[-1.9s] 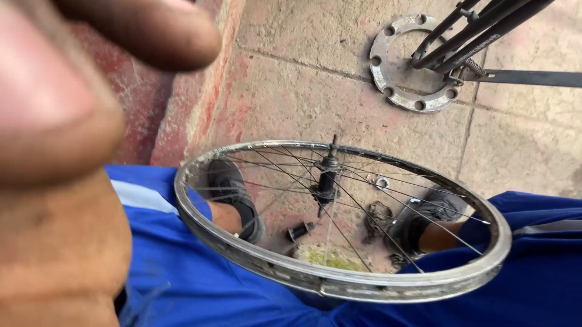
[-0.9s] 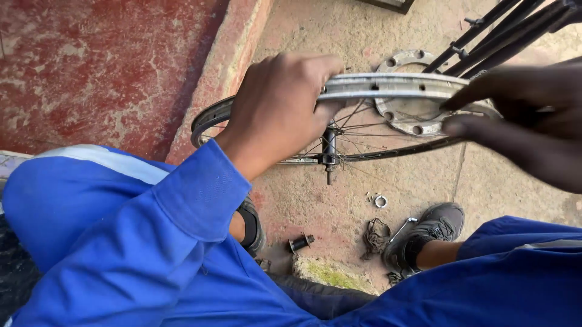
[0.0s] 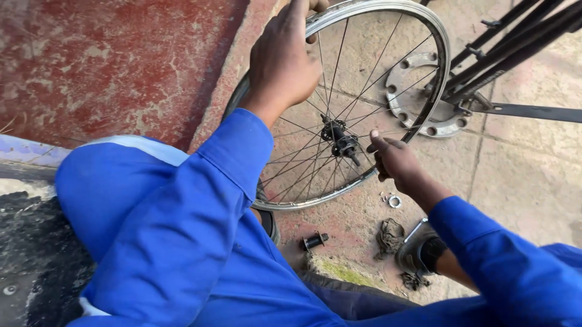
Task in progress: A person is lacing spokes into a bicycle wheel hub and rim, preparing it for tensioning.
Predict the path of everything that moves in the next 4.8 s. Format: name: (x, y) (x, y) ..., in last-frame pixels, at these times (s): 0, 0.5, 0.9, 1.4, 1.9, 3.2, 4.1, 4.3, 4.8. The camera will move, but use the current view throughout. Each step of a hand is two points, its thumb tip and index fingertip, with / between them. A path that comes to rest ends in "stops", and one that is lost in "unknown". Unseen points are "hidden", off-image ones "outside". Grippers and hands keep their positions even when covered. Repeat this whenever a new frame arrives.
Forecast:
spoked bicycle wheel with silver rim: (338, 123) (345, 112) (348, 113) (346, 113) (339, 97) (351, 99) (346, 99) stops
left hand: (299, 55)/(322, 13) (338, 44)/(329, 10) (335, 58)/(338, 28) (308, 39)/(327, 16) (370, 40)/(356, 10) (388, 39)/(367, 39) (384, 38)/(359, 40) (384, 38)/(361, 39) (385, 41)/(364, 36)
right hand: (373, 131)/(369, 153) (357, 104)/(369, 114) (349, 99)/(368, 113) (354, 95)/(354, 117) (344, 88)/(349, 108) (358, 142)/(358, 141) (360, 144)/(363, 151) (356, 137)/(361, 149) (359, 137)/(361, 134)

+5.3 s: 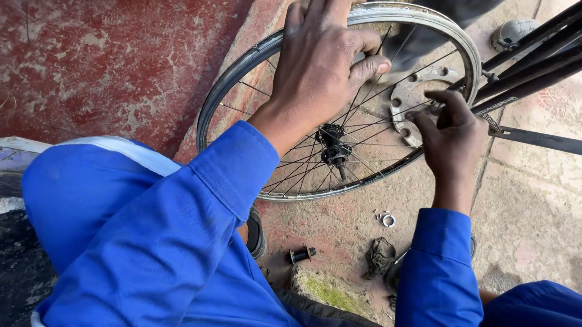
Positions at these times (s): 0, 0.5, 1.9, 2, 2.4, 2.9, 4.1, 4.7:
spoked bicycle wheel with silver rim: (336, 120) (335, 123) (340, 127) (340, 124) (370, 100) (355, 111) (347, 97) (345, 96)
left hand: (394, 64)/(366, 65) (390, 72)/(372, 62) (379, 56)/(361, 65) (388, 56)/(369, 61) (389, 101)/(368, 102) (356, 109)/(366, 94) (342, 101)/(346, 88) (342, 98)/(343, 90)
right hand: (414, 111)/(425, 100) (376, 107)/(373, 118) (370, 98)/(378, 128) (372, 98)/(379, 129) (398, 99)/(400, 119) (367, 104)/(380, 125) (368, 97)/(381, 125) (365, 103)/(381, 123)

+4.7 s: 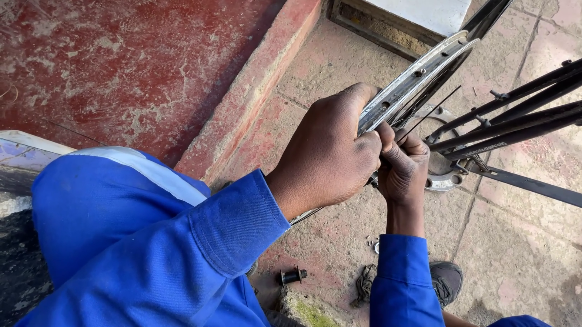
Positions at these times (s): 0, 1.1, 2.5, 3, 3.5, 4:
spoked bicycle wheel with silver rim: (373, 134) (385, 181) (374, 219) (368, 219) stops
left hand: (370, 136)/(371, 129) (405, 199)/(407, 158) (422, 286)/(421, 237) (424, 293)/(425, 236) (424, 294)/(421, 233) (418, 292)/(418, 241)
right hand: (380, 138)/(393, 158) (563, 86)/(564, 90) (441, 229)/(442, 229) (427, 233)/(424, 234) (431, 231)/(429, 233) (423, 235)/(423, 236)

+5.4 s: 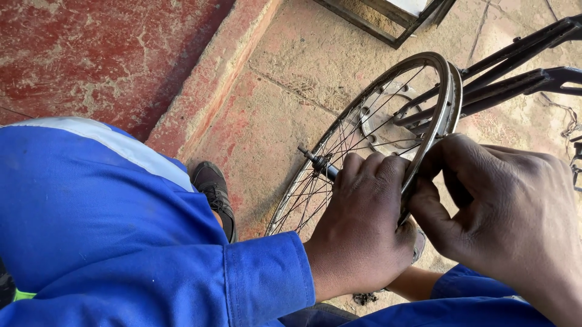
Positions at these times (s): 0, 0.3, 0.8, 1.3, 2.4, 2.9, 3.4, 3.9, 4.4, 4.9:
left hand: (405, 221)/(401, 194) (405, 222)/(404, 192) (404, 222)/(405, 194) (406, 223)/(406, 194) (407, 223)/(406, 189) (406, 214)/(406, 183) (409, 214)/(402, 190) (406, 218)/(404, 195) (406, 215)/(407, 196) (407, 219)/(401, 192)
right hand: (424, 183)/(439, 190) (426, 184)/(436, 184) (422, 171)/(442, 183) (415, 177)/(447, 188) (420, 174)/(439, 179) (442, 182)/(433, 177) (425, 180)/(428, 185) (419, 181)/(438, 183) (414, 178)/(445, 186) (415, 174)/(440, 186)

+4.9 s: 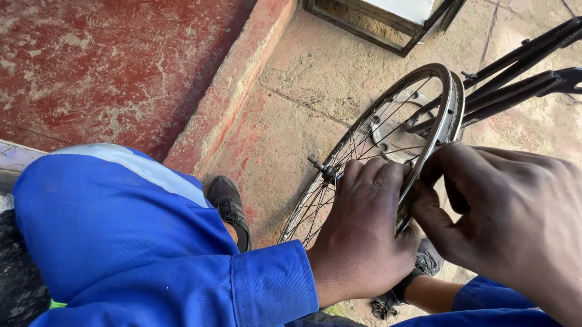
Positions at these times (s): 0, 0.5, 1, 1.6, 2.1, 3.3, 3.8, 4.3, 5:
spoked bicycle wheel with silver rim: (368, 183) (366, 182) (367, 181) (368, 185) (371, 185) (372, 205) (370, 199) (375, 199) (378, 199)
left hand: (410, 227)/(402, 201) (407, 223)/(402, 202) (405, 224)/(404, 200) (406, 223)/(401, 204) (406, 223)/(408, 198) (408, 230)/(417, 187) (407, 224)/(417, 185) (411, 228)/(420, 175) (408, 230)/(418, 203)

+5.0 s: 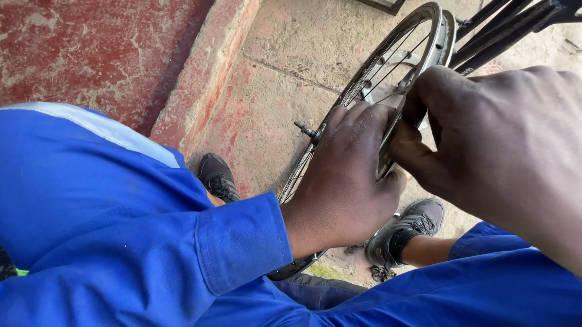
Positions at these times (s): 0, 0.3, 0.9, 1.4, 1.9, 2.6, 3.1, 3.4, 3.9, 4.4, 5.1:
spoked bicycle wheel with silver rim: (356, 139) (350, 140) (352, 142) (357, 141) (358, 144) (342, 131) (346, 119) (356, 116) (341, 124) stops
left hand: (390, 170)/(398, 137) (391, 162)/(401, 119) (395, 173)/(405, 113) (389, 170)/(411, 114) (389, 166)/(389, 145) (343, 107)/(359, 94) (375, 102)/(354, 80) (394, 125)/(361, 101) (361, 125)/(382, 51) (369, 117)/(384, 39) (370, 123)/(390, 43)
right hand: (404, 118)/(431, 119) (392, 116)/(424, 114) (406, 123)/(421, 127) (395, 110)/(448, 116) (410, 119)/(430, 122) (425, 101)/(453, 95) (390, 83)/(387, 101) (392, 97)/(371, 103) (373, 109)/(372, 126) (391, 123)/(383, 134) (393, 127)/(384, 133)

